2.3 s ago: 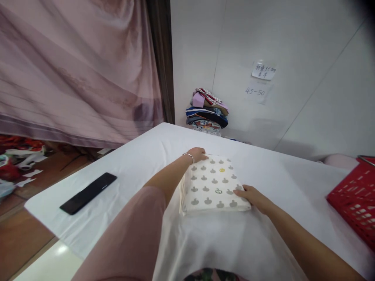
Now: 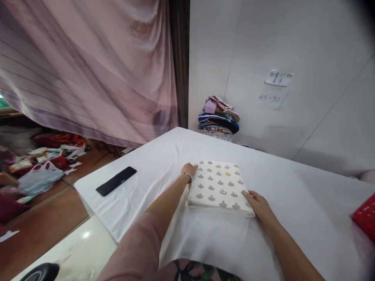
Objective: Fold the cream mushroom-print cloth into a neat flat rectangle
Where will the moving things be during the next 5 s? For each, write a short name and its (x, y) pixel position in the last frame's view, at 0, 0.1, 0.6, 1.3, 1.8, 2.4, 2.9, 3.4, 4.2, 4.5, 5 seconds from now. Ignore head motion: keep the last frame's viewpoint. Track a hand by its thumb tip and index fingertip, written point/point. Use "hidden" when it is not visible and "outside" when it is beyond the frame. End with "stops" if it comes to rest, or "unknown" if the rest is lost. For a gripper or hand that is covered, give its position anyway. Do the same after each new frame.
left hand: (197, 166)/(194, 169) (199, 168)/(195, 170) (197, 171)/(194, 176) (198, 171)/(193, 177) unknown
right hand: (244, 191)/(243, 194) (244, 191)/(243, 194) (244, 191)/(243, 194) (244, 192)/(242, 194) (244, 192)/(242, 193) (244, 192)/(243, 195) (244, 192)/(243, 195) (244, 192)/(242, 195) (217, 171)/(221, 159) (221, 170)/(225, 163) (245, 200)/(244, 190)

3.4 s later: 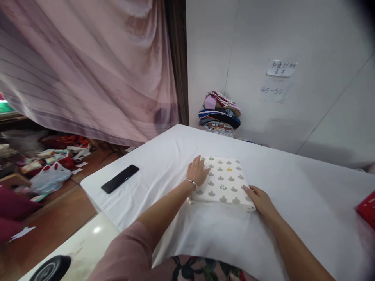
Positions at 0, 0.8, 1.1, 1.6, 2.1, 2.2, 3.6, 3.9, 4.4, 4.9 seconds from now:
left hand: (207, 169)/(203, 162) (206, 168)/(202, 161) (207, 169)/(204, 161) (203, 174)/(202, 166) (197, 199)/(199, 193) (197, 198)/(200, 193) (207, 199)/(209, 196) (206, 198)/(210, 198) (206, 199)/(211, 199) (206, 201)/(209, 202)
right hand: (245, 187)/(244, 190) (218, 167)/(222, 155) (222, 166)/(226, 159) (246, 195)/(245, 185) (238, 206)/(233, 198) (239, 205)/(233, 197) (223, 194)/(220, 192) (223, 196)/(220, 192) (221, 197)/(214, 194) (211, 199)/(207, 194)

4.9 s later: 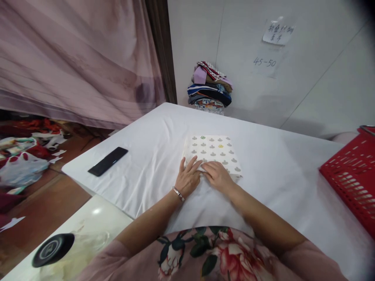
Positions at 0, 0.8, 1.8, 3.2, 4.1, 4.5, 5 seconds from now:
left hand: (199, 175)/(202, 175) (198, 176)/(201, 176) (196, 174)/(199, 174) (197, 148)/(198, 141) (196, 147)/(196, 141) (204, 155)/(204, 148) (202, 165)/(203, 156)
right hand: (204, 173)/(199, 168) (208, 177)/(201, 169) (200, 174)/(198, 172) (190, 173)/(189, 175) (205, 172)/(202, 165) (207, 172)/(206, 162) (219, 159)/(219, 151)

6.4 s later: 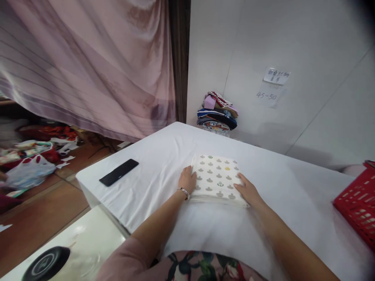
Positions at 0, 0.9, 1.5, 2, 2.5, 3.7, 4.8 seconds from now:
cream mushroom-print cloth: (218, 178) (227, 176) (227, 176) (227, 175) (226, 176) (228, 179) (223, 179)
left hand: (194, 173)/(193, 167) (197, 171)/(202, 168) (198, 168)/(203, 168) (197, 169)/(201, 168) (195, 170)/(198, 168) (212, 172)/(211, 168) (202, 174)/(197, 171)
right hand: (235, 183)/(238, 173) (212, 196)/(213, 196) (215, 199)/(211, 195) (216, 201)/(210, 193) (216, 202)/(207, 195) (213, 217)/(207, 207) (252, 176)/(253, 168)

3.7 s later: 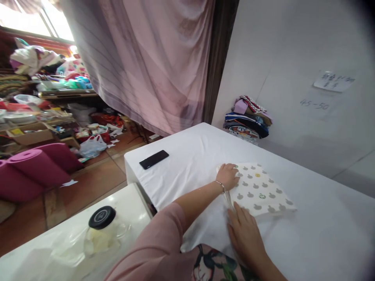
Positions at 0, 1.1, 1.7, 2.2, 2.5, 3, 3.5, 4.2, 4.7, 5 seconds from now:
cream mushroom-print cloth: (255, 188) (248, 188) (254, 188) (254, 188) (254, 188) (251, 191) (251, 190) (253, 191) (255, 195) (259, 195)
left hand: (237, 178)/(236, 173) (225, 177)/(220, 172) (233, 187)/(235, 179) (240, 193)/(243, 184) (238, 194)/(242, 186) (238, 194)/(242, 186) (241, 186)/(240, 176) (237, 179)/(233, 170) (237, 196)/(230, 181) (238, 198)/(228, 184)
right hand: (233, 223)/(228, 211) (283, 193)/(285, 184) (242, 206)/(243, 193) (239, 216)/(242, 197) (241, 223)/(241, 202) (259, 191)/(266, 185) (261, 187)/(267, 182) (269, 211)/(275, 199) (282, 209)/(279, 192) (243, 180)/(245, 169)

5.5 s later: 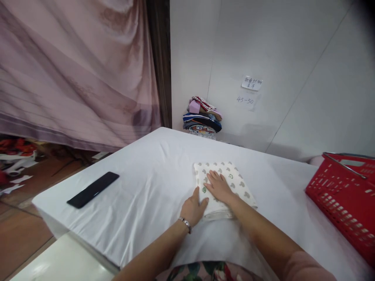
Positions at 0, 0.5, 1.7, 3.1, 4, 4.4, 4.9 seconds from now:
cream mushroom-print cloth: (223, 187) (219, 187) (211, 185) stops
left hand: (206, 198)/(198, 188) (204, 195)/(196, 189) (188, 192)/(187, 187) (198, 206)/(200, 203) (198, 206)/(201, 208) (198, 210)/(200, 206) (201, 204)/(199, 208)
right hand: (205, 183)/(205, 174) (237, 185)/(239, 176) (220, 211)/(216, 200) (218, 211)/(214, 209) (216, 213)/(212, 211) stops

